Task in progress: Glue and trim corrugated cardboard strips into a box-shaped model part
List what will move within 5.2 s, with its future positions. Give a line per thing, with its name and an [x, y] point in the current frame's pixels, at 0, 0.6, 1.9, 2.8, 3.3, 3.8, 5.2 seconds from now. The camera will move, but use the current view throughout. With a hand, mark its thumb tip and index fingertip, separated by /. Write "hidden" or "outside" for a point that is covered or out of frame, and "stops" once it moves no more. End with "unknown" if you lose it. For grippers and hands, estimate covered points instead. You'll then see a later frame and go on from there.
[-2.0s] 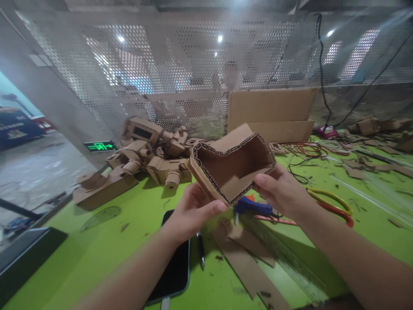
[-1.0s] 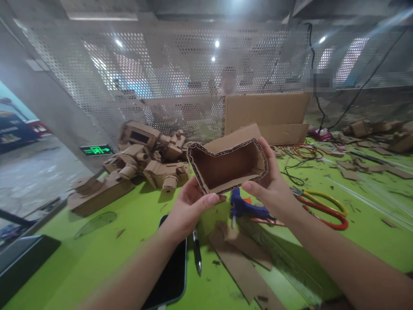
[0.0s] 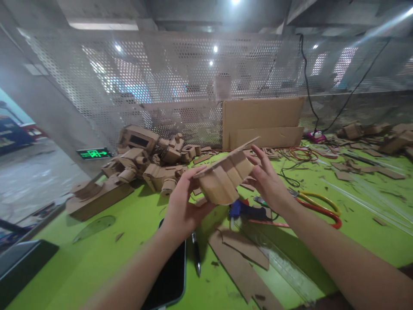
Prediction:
box-shaped cardboard model part: [225, 175] [234, 177] [220, 165] [219, 168] [223, 172] [223, 172] [222, 160]
left hand: [218, 201]/[207, 171] [217, 200]/[215, 173] [203, 179]/[212, 173] [202, 179]/[209, 182] [199, 170]/[211, 182] [200, 175]/[214, 182] [213, 187]/[204, 168]
right hand: [251, 167]/[252, 147] [238, 193]/[238, 166] [251, 159]/[248, 153] [245, 164]/[247, 164] [244, 161]/[240, 181] unknown

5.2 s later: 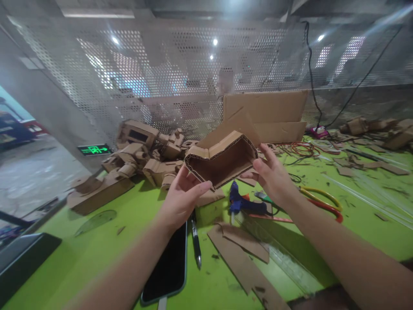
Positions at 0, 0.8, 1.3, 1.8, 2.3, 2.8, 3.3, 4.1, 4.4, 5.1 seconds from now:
box-shaped cardboard model part: [222, 155] [229, 153] [221, 170] [223, 172] [224, 173] [222, 170] [229, 170] [226, 167] [226, 167] [233, 155]
left hand: [214, 182]/[204, 163] [213, 192]/[209, 176] [222, 217]/[219, 192] [220, 223]/[217, 184] [221, 227]/[218, 185] [222, 212]/[221, 197] [225, 219]/[219, 199] [224, 217]/[220, 196] [223, 211]/[221, 200] [214, 190]/[224, 176]
right hand: [253, 158]/[255, 145] [261, 161]/[258, 149] [256, 168]/[244, 166] [257, 188]/[238, 170] [259, 188]/[237, 166] [250, 176]/[241, 177] [261, 191]/[239, 164] [251, 183]/[236, 165] [252, 179]/[238, 171] [255, 161]/[255, 171]

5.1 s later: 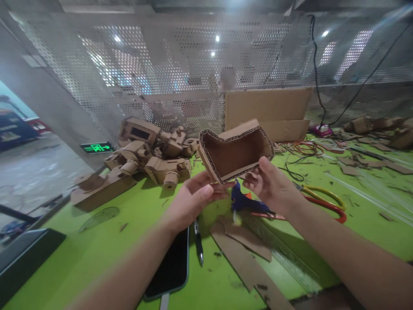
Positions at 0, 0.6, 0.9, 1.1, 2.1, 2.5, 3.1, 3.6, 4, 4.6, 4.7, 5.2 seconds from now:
box-shaped cardboard model part: [236, 152] [212, 149] [219, 155] [208, 155] [225, 157] [208, 153] [206, 151] [203, 150] [196, 147] [192, 144] [197, 145] [197, 148]
scissors with red and yellow handles: [314, 198] [314, 198] [314, 198] [314, 198] [314, 198] [314, 198] [314, 196] [333, 193] [310, 188] [248, 175] [250, 173] [260, 175]
left hand: [216, 187]/[226, 174] [210, 175]/[200, 160] [208, 176]/[200, 162] [211, 176]/[204, 167] [200, 170]/[209, 171] [193, 172]/[198, 166] [192, 173]/[194, 166] [191, 172]/[196, 162] [188, 170]/[190, 157] [185, 165]/[184, 158] [186, 166]/[186, 161] [183, 170]/[179, 161]
right hand: [258, 159]/[257, 169] [252, 159]/[251, 153] [246, 160]/[247, 166] [240, 167]/[242, 177] [251, 157]/[253, 160] [258, 155]/[254, 158] [323, 204]/[316, 194] [336, 198]/[347, 199] unknown

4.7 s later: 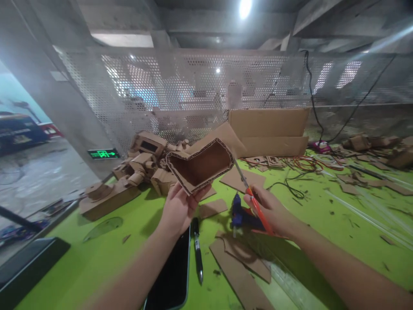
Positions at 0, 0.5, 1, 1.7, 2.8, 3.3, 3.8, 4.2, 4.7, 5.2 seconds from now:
box-shaped cardboard model part: [203, 162] [202, 164] [204, 164] [206, 164] [210, 165] [209, 162] [203, 176] [202, 179] [206, 182] [209, 183]
scissors with red and yellow handles: [251, 195] [259, 196] [257, 196] [261, 194] [267, 191] [264, 193] [259, 198] [256, 198] [258, 198] [262, 198]
left hand: [192, 182]/[192, 176] [188, 185]/[185, 176] [190, 182]/[190, 179] [195, 183]/[194, 177] [198, 180]/[199, 178] [201, 186]/[201, 184] [174, 170]/[186, 162] [190, 174]/[185, 165] [195, 178]/[189, 166] [196, 177]/[190, 168]

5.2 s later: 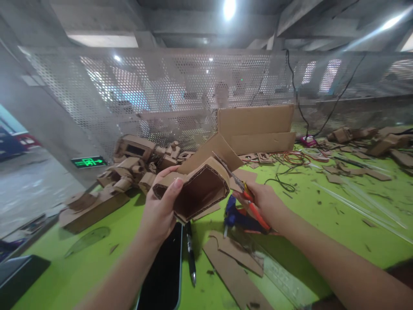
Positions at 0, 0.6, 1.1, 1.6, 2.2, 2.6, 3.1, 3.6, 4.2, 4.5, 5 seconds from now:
box-shaped cardboard model part: [196, 183] [198, 184] [201, 185] [201, 187] [207, 193] [204, 193] [216, 212] [216, 176] [173, 158] [181, 163] [186, 166]
scissors with red and yellow handles: [247, 193] [248, 192] [247, 191] [251, 192] [248, 191] [248, 190] [254, 183] [263, 179] [246, 191] stops
left hand: [181, 178]/[177, 168] [186, 179]/[181, 170] [190, 181]/[183, 172] [187, 181]/[183, 172] [201, 186]/[191, 176] [196, 185]/[189, 174] [211, 201]/[204, 179] [208, 192]/[210, 191] [174, 177]/[178, 170] [182, 183]/[183, 174] [190, 185]/[188, 176]
right hand: [233, 195]/[247, 202] [237, 190]/[252, 202] [236, 194]/[245, 196] [243, 193]/[253, 201] [244, 199]/[245, 199] [240, 191]/[251, 200] [238, 190]/[246, 195] [243, 182]/[245, 190] [235, 194]/[245, 197] [231, 199]/[245, 202] [234, 197]/[248, 203]

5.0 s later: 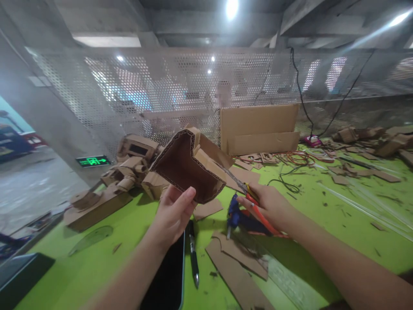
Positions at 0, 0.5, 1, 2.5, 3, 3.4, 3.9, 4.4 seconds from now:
box-shaped cardboard model part: [190, 165] [171, 155] [181, 160] [185, 160] [185, 160] [189, 162] stops
scissors with red and yellow handles: [249, 195] [244, 193] stops
left hand: [194, 185]/[192, 175] [175, 172]/[177, 174] [183, 181]/[179, 174] [189, 185]/[186, 178] [188, 182]/[183, 186] unknown

